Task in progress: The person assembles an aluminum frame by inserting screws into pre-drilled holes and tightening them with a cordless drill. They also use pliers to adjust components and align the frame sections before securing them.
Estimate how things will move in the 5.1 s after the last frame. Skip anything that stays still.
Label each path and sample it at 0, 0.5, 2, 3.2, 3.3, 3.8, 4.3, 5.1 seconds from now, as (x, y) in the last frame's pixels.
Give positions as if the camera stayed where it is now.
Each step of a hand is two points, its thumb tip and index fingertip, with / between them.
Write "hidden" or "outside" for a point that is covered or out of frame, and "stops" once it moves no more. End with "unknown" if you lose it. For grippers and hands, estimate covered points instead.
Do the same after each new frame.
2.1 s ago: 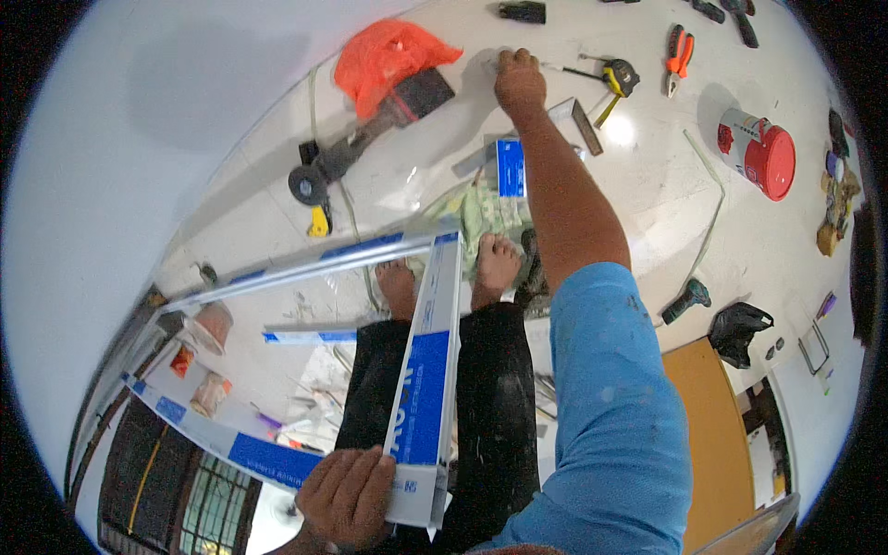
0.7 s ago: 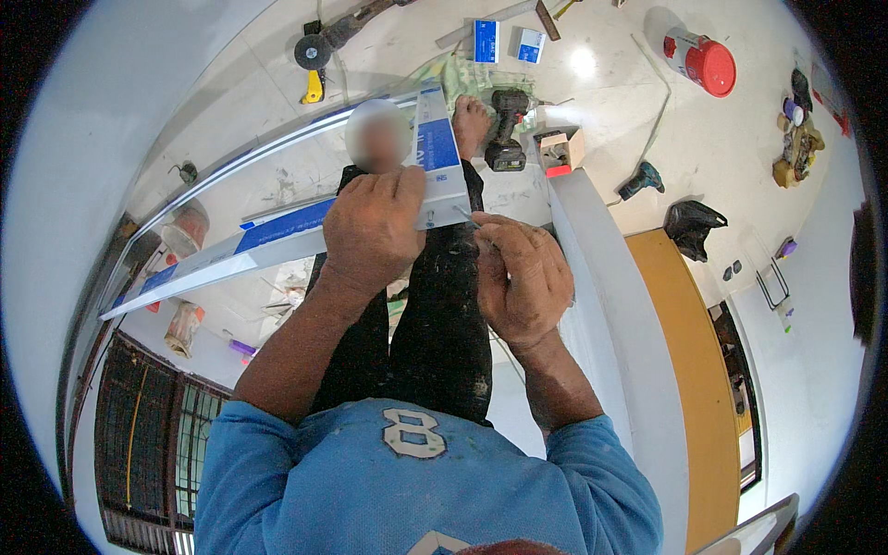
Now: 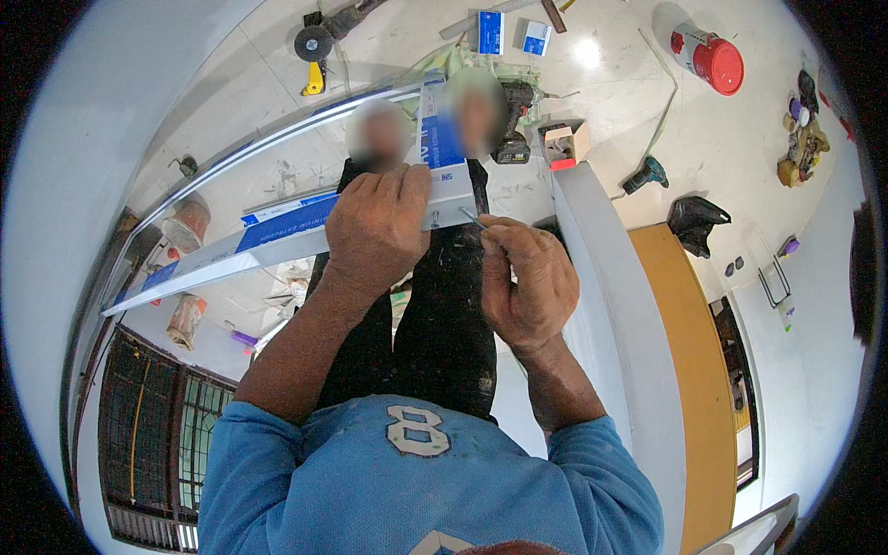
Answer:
white aluminum frame with blue film: (284, 233) (287, 234) (290, 238) (295, 232) (298, 228) (303, 216) (287, 237) (284, 236)
black cordless drill: (515, 117) (515, 117) (515, 117) (515, 117) (515, 117) (509, 102) (539, 127) (529, 371)
silver screw: hidden (463, 250) (437, 222) stops
left hand: (417, 222)/(421, 171) (417, 220)/(421, 173) (420, 216)/(399, 167) (414, 214)/(394, 170) (409, 215)/(395, 171) (396, 227)/(389, 173) (400, 214)/(397, 172) (424, 194)/(421, 182)
right hand: (484, 241)/(491, 229) (460, 264)/(467, 228) (429, 241)/(448, 226) (414, 237)/(456, 225) (450, 240)/(474, 226) (491, 105)/(519, 109) (524, 130)/(545, 128) (502, 396)/(540, 320)

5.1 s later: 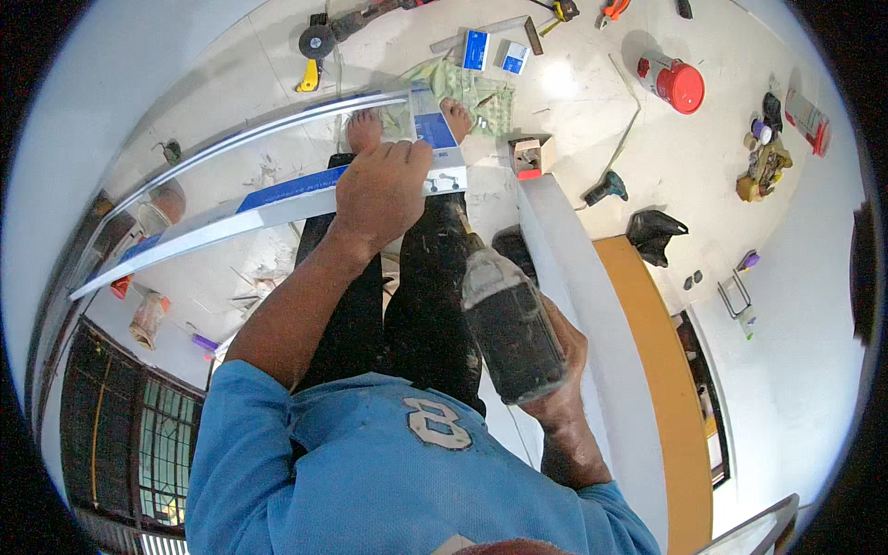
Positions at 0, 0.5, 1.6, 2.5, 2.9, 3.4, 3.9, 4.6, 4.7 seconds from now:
black cordless drill: (511, 326) (521, 295) (528, 297) (523, 291) (505, 292) (503, 289) (514, 296) (524, 296) (523, 296)
right hand: (486, 353)/(517, 283) (488, 334)/(522, 280) (495, 337)/(520, 280) (488, 335)/(522, 262) (482, 330)/(519, 242) (486, 318)/(521, 227) (485, 337)/(525, 246) stops

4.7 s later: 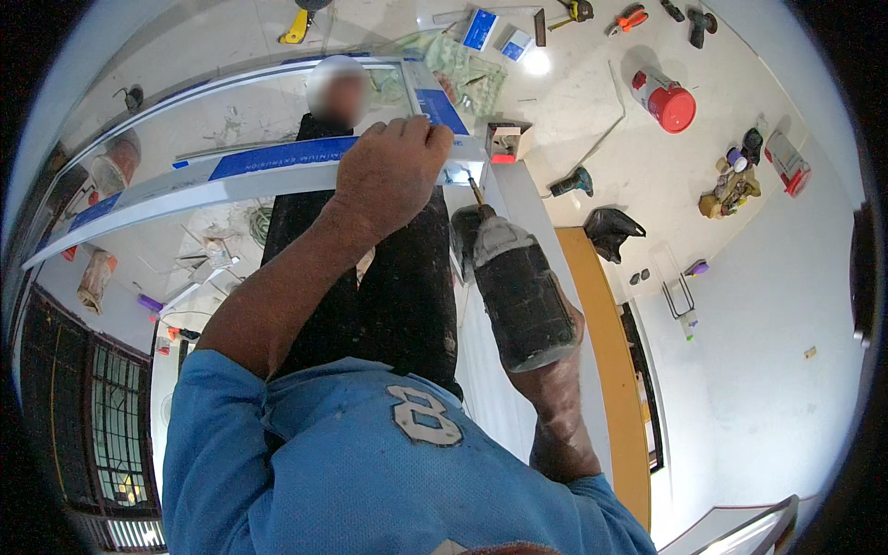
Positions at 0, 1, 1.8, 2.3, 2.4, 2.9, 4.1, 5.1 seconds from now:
black cordless drill: (519, 294) (516, 285) (510, 298) (518, 292) (521, 292) (525, 289) (522, 286) (525, 277)
right hand: (477, 331)/(521, 249) (498, 300)/(526, 225) (487, 309)/(525, 227) (486, 307)/(527, 228) (488, 307)/(529, 227) (489, 306)/(528, 226) (491, 308)/(530, 221) (513, 286)/(525, 207)

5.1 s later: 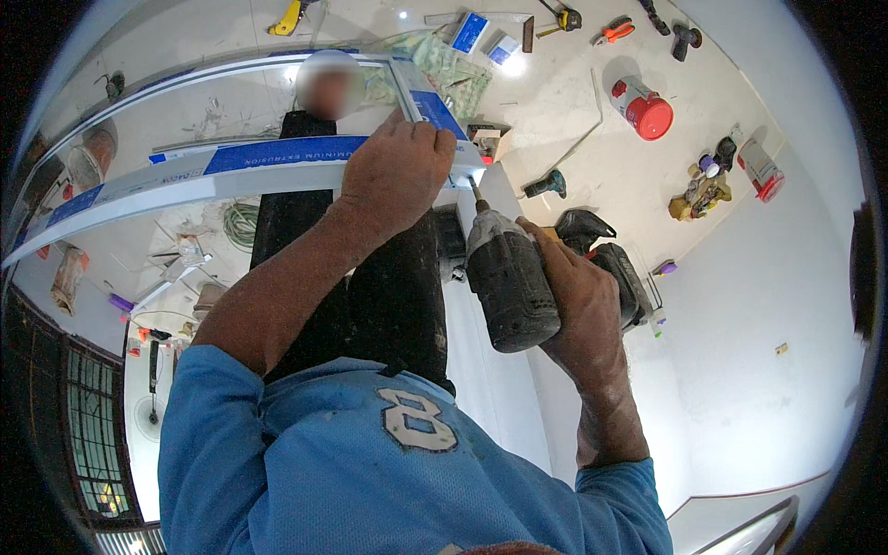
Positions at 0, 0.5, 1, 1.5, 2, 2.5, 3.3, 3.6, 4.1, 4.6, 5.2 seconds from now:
white aluminum frame with blue film: (271, 165) (265, 162) (259, 162) (270, 144) (406, 105) (386, 93) (393, 99) (400, 90) (400, 92) (408, 100) (387, 89)
black cordless drill: (513, 283) (501, 282) (531, 278) (444, 161) (434, 97) stops
left hand: (426, 163)/(428, 147) (418, 163)/(422, 147) (407, 163)/(415, 144) (388, 143)/(408, 105) (401, 121)/(408, 89) (374, 120)/(383, 81) (380, 121)/(392, 83) (382, 112)/(392, 69) (378, 108)/(396, 70) (390, 111)/(392, 79) (385, 100)/(384, 74)
right hand: (508, 293)/(523, 219) (508, 288)/(516, 223) (514, 291)/(554, 231) (425, 168)/(456, 158) (423, 92)/(443, 95) (384, 112)/(451, 74) (377, 122)/(430, 78) (397, 112)/(437, 71) (407, 107)/(441, 73) (419, 117)/(451, 87) (466, 86)/(470, 86)

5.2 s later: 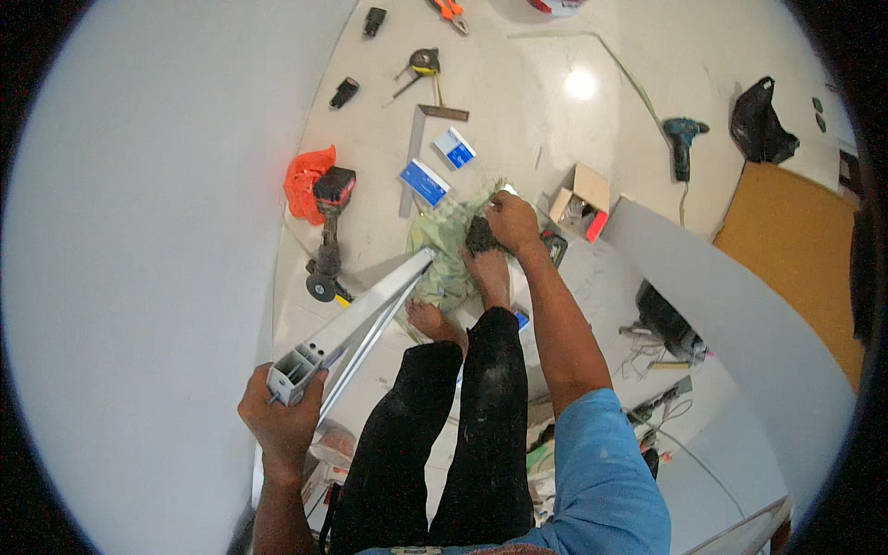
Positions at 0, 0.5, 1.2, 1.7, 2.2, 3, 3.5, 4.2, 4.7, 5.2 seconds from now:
white aluminum frame with blue film: (308, 368) (319, 386) (309, 381) (276, 338) (266, 403) (269, 405) (271, 409) (273, 405) (271, 402) (270, 397)
orange-handled pliers: (450, 12) (450, 12) (462, 1) (470, 46) (515, 82) (356, 227) (334, 236) (333, 243) (322, 255) (329, 245)
left hand: (317, 374)/(290, 367) (339, 390)/(296, 388) (319, 392)/(285, 378) (300, 355)/(268, 325) (291, 362)/(268, 317) (300, 358)/(273, 316) (296, 362)/(276, 321) (300, 370)/(277, 324) (295, 361)/(269, 318) (296, 360)/(271, 317)
right hand: (480, 209)/(490, 201) (437, 132)/(441, 125) (463, 27)/(490, 7) (481, 65)/(466, 52) (512, 94)/(526, 88) (385, 210)/(346, 205) (352, 216)/(313, 218) (353, 226)/(299, 233) (315, 243)/(289, 247) (333, 235)/(301, 238)

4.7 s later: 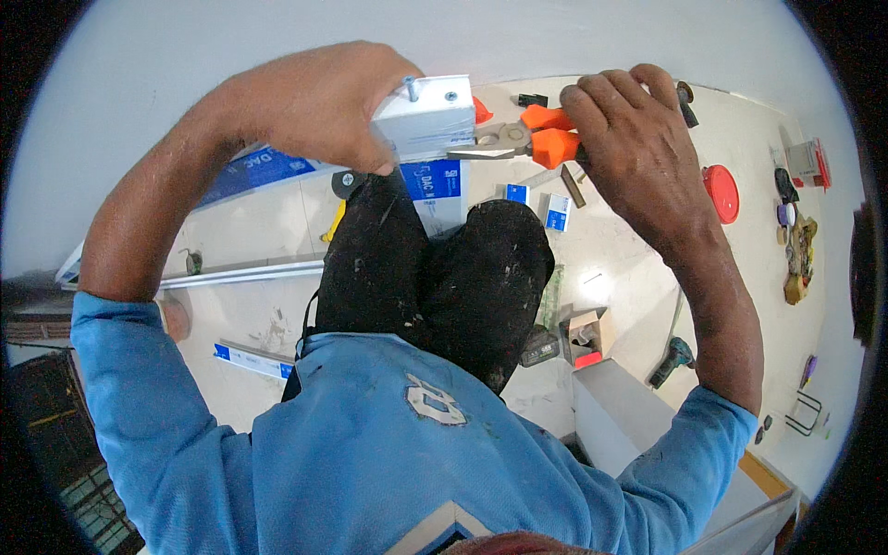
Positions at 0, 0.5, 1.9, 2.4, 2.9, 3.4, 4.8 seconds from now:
white aluminum frame with blue film: (264, 169) (269, 165) (259, 164) (406, 132) (405, 133) (254, 166) (264, 151)
orange-handled pliers: (537, 139) (541, 142) (537, 143) (534, 143) (527, 143) (544, 215) (376, 194)
left hand: (368, 167)/(400, 111) (369, 167)/(399, 114) (357, 171)/(408, 134) (388, 153)/(399, 85) (396, 158)/(399, 85) (354, 153)/(394, 86) (326, 142)/(395, 103)
right hand: (581, 125)/(574, 101) (583, 140)/(579, 110) (581, 151)/(553, 109) (582, 151)/(555, 114) (578, 141)/(552, 110) (537, 249)/(536, 207) (342, 208)/(375, 172)

